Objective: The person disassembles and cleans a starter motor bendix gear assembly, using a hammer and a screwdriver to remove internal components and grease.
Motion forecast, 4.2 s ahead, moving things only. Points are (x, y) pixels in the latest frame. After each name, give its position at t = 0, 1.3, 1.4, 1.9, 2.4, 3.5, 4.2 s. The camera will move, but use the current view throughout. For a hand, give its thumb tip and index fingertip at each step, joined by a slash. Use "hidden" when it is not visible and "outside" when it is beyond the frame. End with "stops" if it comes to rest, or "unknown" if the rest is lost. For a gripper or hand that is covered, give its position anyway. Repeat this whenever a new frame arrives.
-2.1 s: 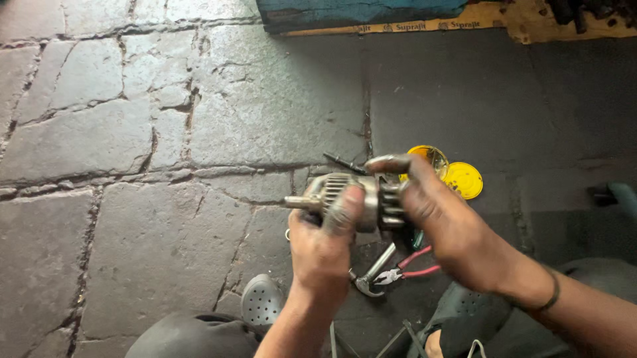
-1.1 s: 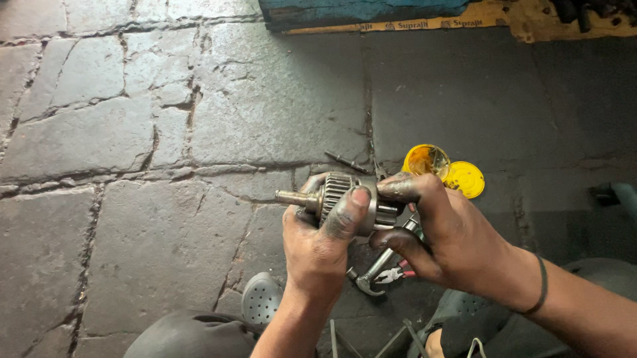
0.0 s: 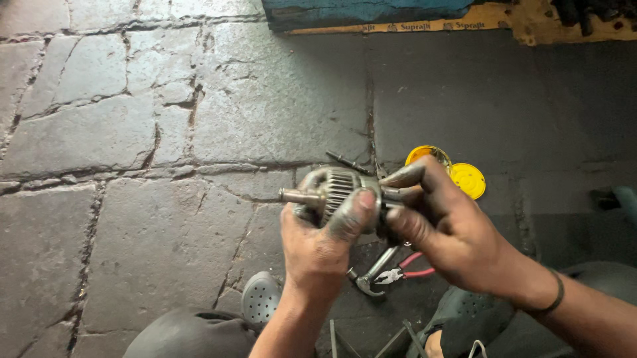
steel starter bendix gear assembly: (351, 201) (361, 205) (363, 206) (351, 203) (354, 206) (372, 211) (388, 221)
left hand: (365, 197)/(363, 190) (390, 211)/(375, 187) (390, 210)/(375, 184) (360, 196)/(359, 187) (375, 205)/(366, 187) (427, 238)/(386, 180) (437, 252)/(391, 186)
right hand: (401, 217)/(392, 198) (414, 181)/(397, 218) (401, 171)/(393, 224) (393, 225)/(381, 198) (402, 183)/(382, 223) (425, 185)/(391, 216) (424, 178)/(392, 219)

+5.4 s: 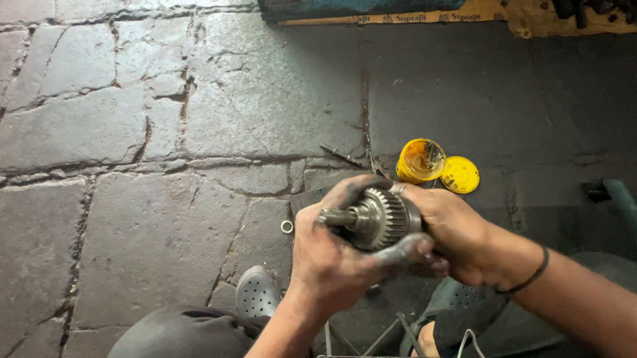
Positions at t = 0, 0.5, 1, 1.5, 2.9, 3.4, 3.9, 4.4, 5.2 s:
steel starter bendix gear assembly: (380, 218) (367, 208) (359, 203) (375, 213) (345, 200) (351, 206) (348, 204) (345, 203) (343, 198)
left hand: (423, 245)/(386, 184) (401, 216)/(382, 182) (375, 202)/(372, 188) (419, 224)/(386, 179) (358, 208)/(356, 188) (365, 208)/(366, 193) (360, 202)/(362, 191) (358, 198)/(359, 187) (350, 198)/(351, 183)
right hand: (395, 182)/(383, 227) (406, 167)/(369, 180) (420, 168)/(386, 154) (404, 176)/(375, 189) (386, 202)/(377, 196) (391, 203)/(384, 181) (401, 200)/(387, 193) (391, 188)/(381, 203) (412, 190)/(395, 194)

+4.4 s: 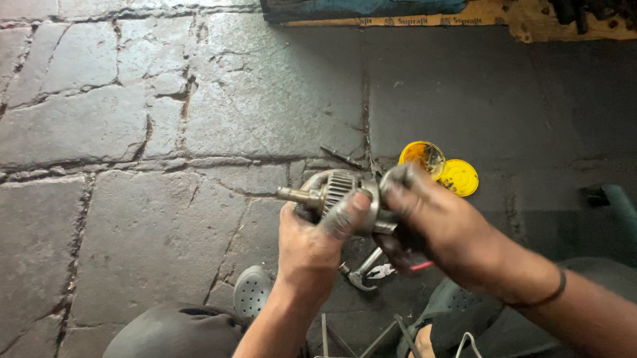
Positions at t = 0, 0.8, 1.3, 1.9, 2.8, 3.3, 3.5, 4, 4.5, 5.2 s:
left hand: (362, 196)/(363, 186) (354, 196)/(354, 181) (374, 206)/(368, 182) (364, 201)/(361, 182) (338, 186)/(345, 174) (367, 202)/(366, 184) (373, 206)/(364, 181) (377, 211)/(367, 183) (380, 211)/(370, 179) (360, 199)/(358, 180)
right hand: (395, 187)/(384, 203) (416, 189)/(399, 193) (408, 179)/(378, 208) (404, 198)/(385, 190) (391, 231)/(397, 182) (404, 193)/(379, 207) (407, 193)/(375, 213) (407, 179)/(377, 203) (402, 174)/(371, 208) (399, 217)/(384, 200)

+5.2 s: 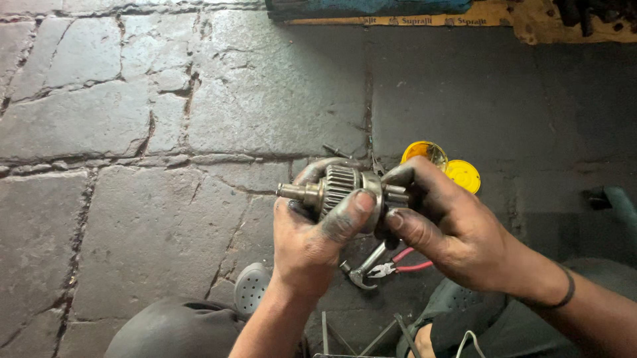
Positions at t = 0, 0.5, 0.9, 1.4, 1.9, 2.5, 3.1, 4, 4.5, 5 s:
steel starter bendix gear assembly: (349, 196) (349, 194) (343, 192) (345, 192) (358, 200) (359, 199) (374, 209) (379, 210) (370, 198) (379, 209)
left hand: (364, 197)/(361, 178) (362, 196)/(361, 180) (350, 189)/(350, 177) (361, 191)/(358, 177) (385, 216)/(372, 174) (383, 212)/(377, 183) (419, 257)/(383, 173) (422, 259)/(391, 164) (412, 225)/(390, 188) (421, 259)/(388, 168)
right hand: (402, 216)/(387, 199) (406, 199)/(390, 200) (402, 212)/(397, 194) (404, 207)/(392, 193) (412, 190)/(388, 211) (415, 188)/(388, 201) (423, 177)/(382, 184) (411, 169)/(390, 226) (424, 177)/(396, 189) (417, 170)/(389, 215)

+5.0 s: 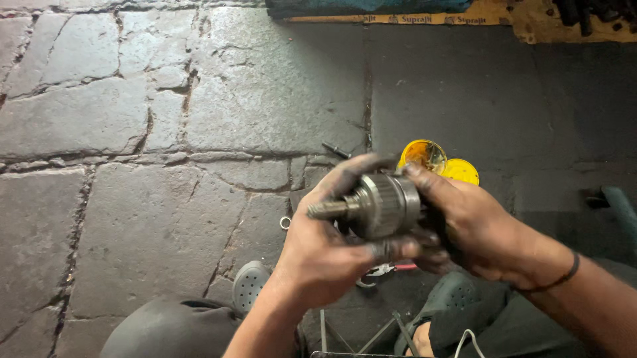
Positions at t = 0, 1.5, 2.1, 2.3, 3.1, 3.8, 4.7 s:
steel starter bendix gear assembly: (379, 206) (364, 206) (362, 206) (361, 205) (350, 183) (359, 177) (365, 175)
left hand: (421, 256)/(388, 165) (364, 188)/(375, 182) (367, 188)/(375, 187) (359, 184)/(373, 192) (335, 156)/(362, 178) (350, 144)/(367, 170) (355, 145)/(372, 175)
right hand: (417, 167)/(389, 212) (405, 176)/(386, 198) (401, 179)/(380, 201) (394, 170)/(372, 182) (381, 210)/(387, 176) (394, 189)/(393, 166) (409, 174)/(395, 162)

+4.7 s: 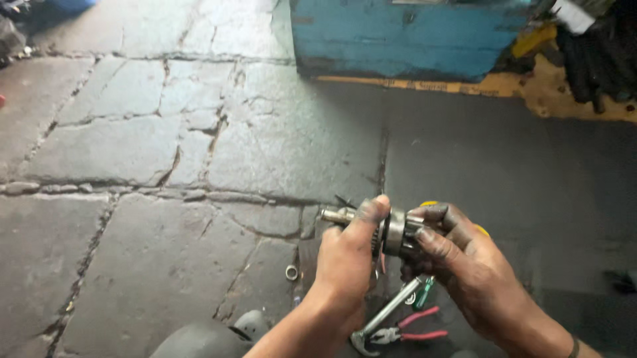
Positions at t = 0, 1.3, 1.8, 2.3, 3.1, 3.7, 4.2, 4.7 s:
steel starter bendix gear assembly: (382, 229) (368, 213) (373, 236) (371, 246) (366, 233) (370, 232) (379, 231) (382, 233)
right hand: (424, 231)/(411, 217) (387, 236)/(385, 230) (408, 248)/(405, 236) (399, 271)/(399, 247) (403, 270)/(409, 235) (398, 272)/(408, 227) (422, 242)/(396, 248) (429, 221)/(399, 277)

